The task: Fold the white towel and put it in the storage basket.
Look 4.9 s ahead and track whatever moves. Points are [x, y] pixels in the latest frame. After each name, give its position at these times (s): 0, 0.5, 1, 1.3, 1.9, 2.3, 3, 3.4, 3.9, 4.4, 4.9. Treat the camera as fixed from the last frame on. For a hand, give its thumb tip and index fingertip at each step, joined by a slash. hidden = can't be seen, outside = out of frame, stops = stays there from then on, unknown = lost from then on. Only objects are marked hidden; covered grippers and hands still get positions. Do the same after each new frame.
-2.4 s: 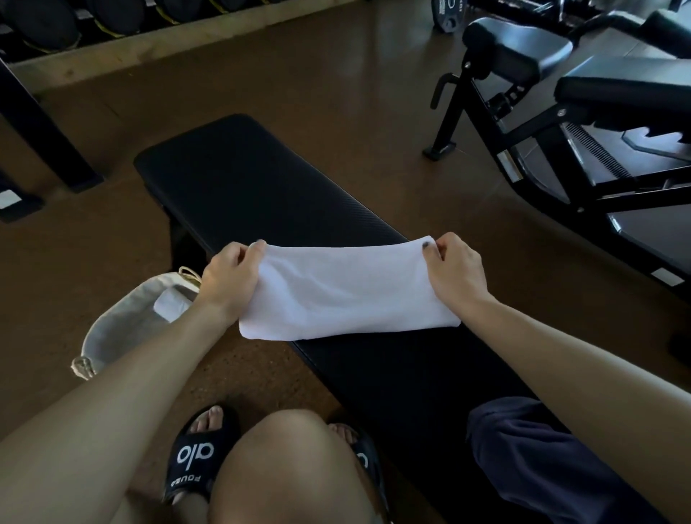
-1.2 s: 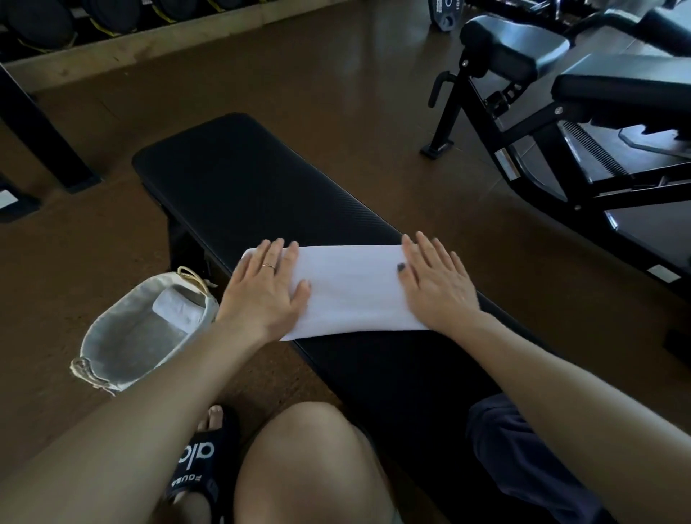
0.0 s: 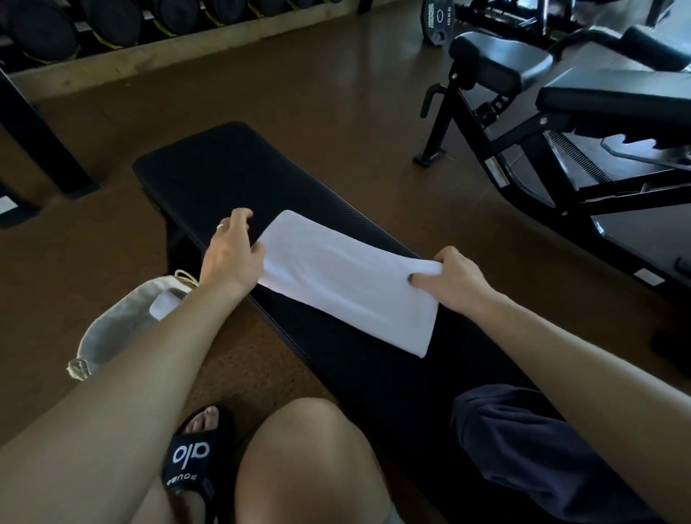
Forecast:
white towel: [348, 281] [346, 275] [339, 275] [340, 275] [337, 274] [345, 276] [333, 273] [331, 277] [324, 271] stops
left hand: [260, 240]/[250, 211] [303, 270]/[307, 238] [387, 354]/[385, 315] [351, 340]/[365, 324] [430, 364]/[399, 310] [402, 339]/[387, 333] [379, 330]/[371, 346] [364, 329]/[354, 343] [345, 306]/[328, 316] [342, 300]/[353, 269] [377, 330]/[368, 296]
right hand: [414, 278]/[433, 265] [370, 356]/[362, 307] [416, 279]/[419, 253] [412, 278]/[423, 259] [422, 277]/[414, 257] [435, 282]/[420, 271] [427, 281]/[402, 278] [391, 267]/[405, 275] [380, 261]/[394, 272] [385, 263]/[383, 257] [395, 291]/[381, 278]

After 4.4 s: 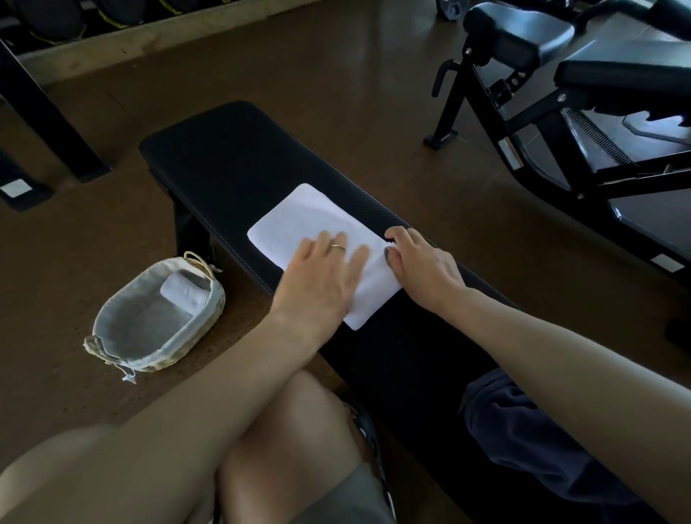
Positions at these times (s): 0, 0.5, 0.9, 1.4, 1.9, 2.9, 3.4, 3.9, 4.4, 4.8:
white towel: [329, 246] [325, 246] [323, 240] [316, 237] [311, 227] [290, 216] [285, 216] [283, 237] [182, 256] [103, 272]
left hand: [346, 279]/[357, 248] [380, 309]/[372, 276] [359, 283]/[349, 270] [303, 255]/[300, 254] [305, 258]/[328, 238] [260, 215]/[259, 214] [246, 200]/[241, 215] [257, 225]/[245, 237] [142, 222]/[141, 230] [66, 224]/[82, 232]
right hand: [391, 244]/[389, 238] [400, 272]/[386, 258] [401, 262]/[375, 247] [352, 225]/[364, 236] [356, 230]/[360, 218] [316, 205]/[314, 197] [301, 191]/[317, 199] [288, 215]/[317, 210] [222, 251]/[228, 237] [140, 283]/[141, 268]

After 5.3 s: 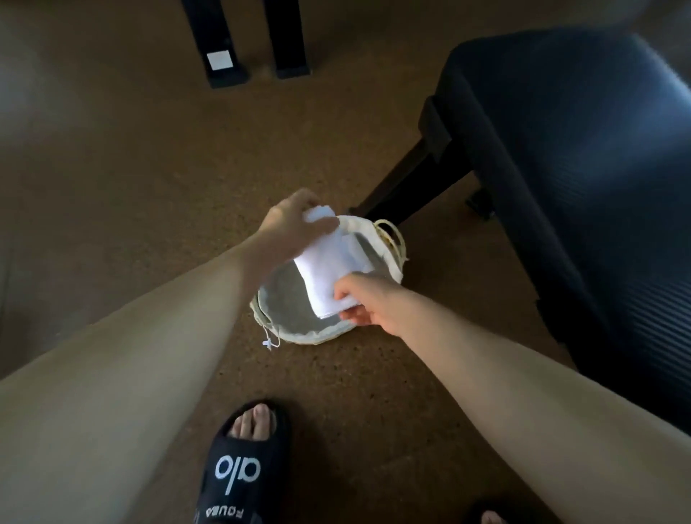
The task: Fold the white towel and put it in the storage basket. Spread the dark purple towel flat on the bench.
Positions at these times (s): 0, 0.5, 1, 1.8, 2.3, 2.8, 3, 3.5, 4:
white towel: [329, 266] [327, 285] [325, 287] [327, 280] [327, 274] [334, 298] stops
left hand: [335, 219]/[319, 206] [328, 250]/[323, 243] [320, 264]/[296, 253] [328, 267]/[316, 263] [329, 285]/[319, 264] [352, 241]/[378, 237] [604, 285]/[659, 295] unknown
right hand: [337, 295]/[339, 296] [340, 293]/[345, 303] [329, 296]/[340, 307] [329, 301]/[330, 279] [322, 309]/[331, 281] [385, 263]/[375, 240] outside unknown

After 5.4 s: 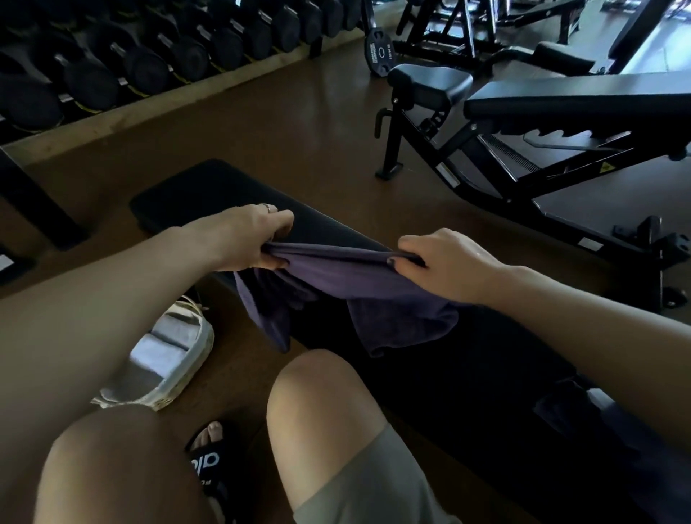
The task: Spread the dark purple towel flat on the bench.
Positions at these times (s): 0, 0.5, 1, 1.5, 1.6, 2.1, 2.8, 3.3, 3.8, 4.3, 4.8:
dark purple towel: [356, 290] [381, 170] [319, 264] [308, 293] [306, 288] [300, 289] [328, 297] [324, 284] [320, 281] [313, 275] [299, 268]
left hand: [283, 263]/[285, 240] [250, 77]/[251, 71] [197, 245]/[205, 236] [201, 255]/[203, 250] [203, 235]/[212, 235] [185, 225]/[190, 222] [223, 244]/[204, 249] [201, 226]/[198, 238] [193, 236]/[177, 241] [180, 241]/[179, 241] [169, 242]/[173, 243]
right hand: [393, 256]/[421, 269] [440, 89]/[450, 90] [326, 320]/[336, 317] [335, 252]/[339, 256] [337, 246]/[336, 231] [355, 251]/[359, 249] [264, 231]/[281, 222] [292, 225]/[287, 227] [290, 207]/[303, 202] [299, 184]/[302, 186] [279, 178]/[279, 175]

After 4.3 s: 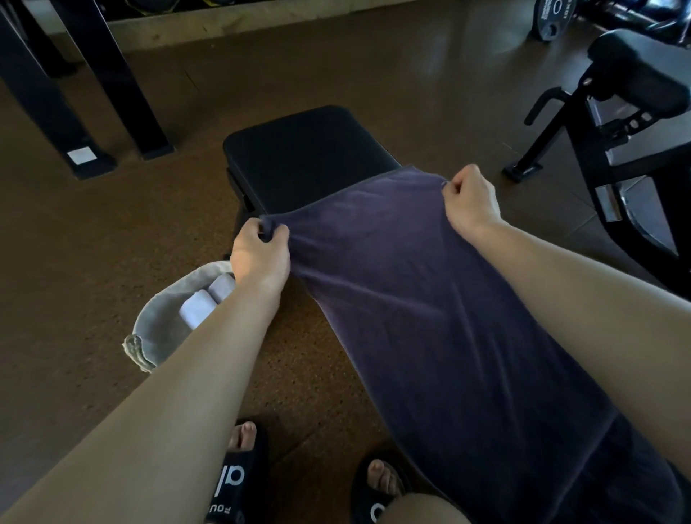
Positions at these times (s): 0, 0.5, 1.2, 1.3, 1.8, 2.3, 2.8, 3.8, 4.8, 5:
dark purple towel: [453, 351] [432, 328] [447, 348] [444, 343] [433, 331] [430, 303] [455, 337] [471, 368] [489, 389] [479, 377]
left hand: [274, 222]/[273, 219] [260, 218]/[264, 218] [322, 236]/[309, 216] [330, 239]/[313, 209] [320, 229]/[286, 192] [526, 465]/[499, 420] outside/[581, 517] outside outside outside
right hand: [451, 182]/[453, 186] [423, 164]/[423, 158] [398, 197]/[398, 177] [386, 187]/[388, 166] [380, 161]/[388, 137] [542, 308]/[543, 290] [618, 400]/[615, 354] outside [630, 445]/[628, 393] [634, 449]/[638, 400]

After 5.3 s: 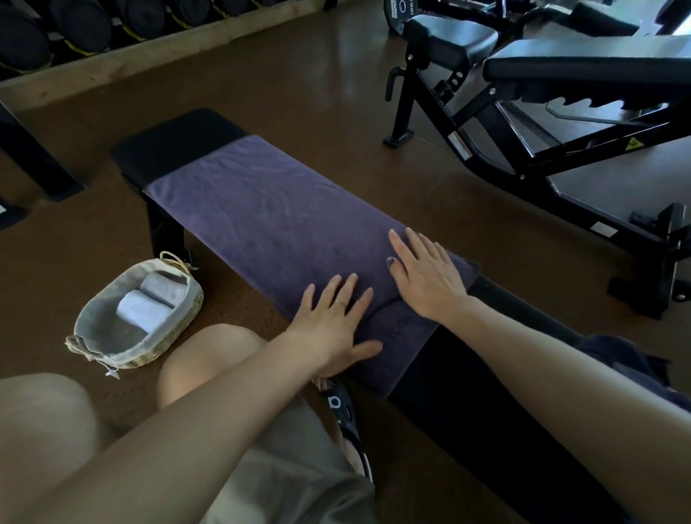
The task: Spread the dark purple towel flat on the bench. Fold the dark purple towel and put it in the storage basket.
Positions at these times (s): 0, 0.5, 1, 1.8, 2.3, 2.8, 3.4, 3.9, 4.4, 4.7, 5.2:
dark purple towel: [304, 238] [310, 241] [301, 257] [302, 245] [297, 241] [332, 255] [361, 275] [376, 297] [368, 300] [340, 270] [308, 252]
left hand: [379, 338]/[371, 285] [287, 252]/[283, 224] [227, 191]/[217, 174] [191, 172]/[173, 168] [202, 157]/[194, 158] [271, 186]/[262, 186] [411, 357]/[415, 348] [312, 262]/[305, 239] [264, 259]/[262, 260] [234, 222]/[231, 231] [213, 212]/[187, 216]
right hand: [392, 256]/[394, 230] [343, 238]/[347, 213] [255, 181]/[255, 163] [243, 149]/[238, 137] [242, 156]/[231, 144] [344, 150]/[342, 141] [467, 249]/[461, 240] [453, 250]/[441, 242] [359, 198]/[368, 182] [346, 177]/[342, 166] [321, 162]/[326, 156]

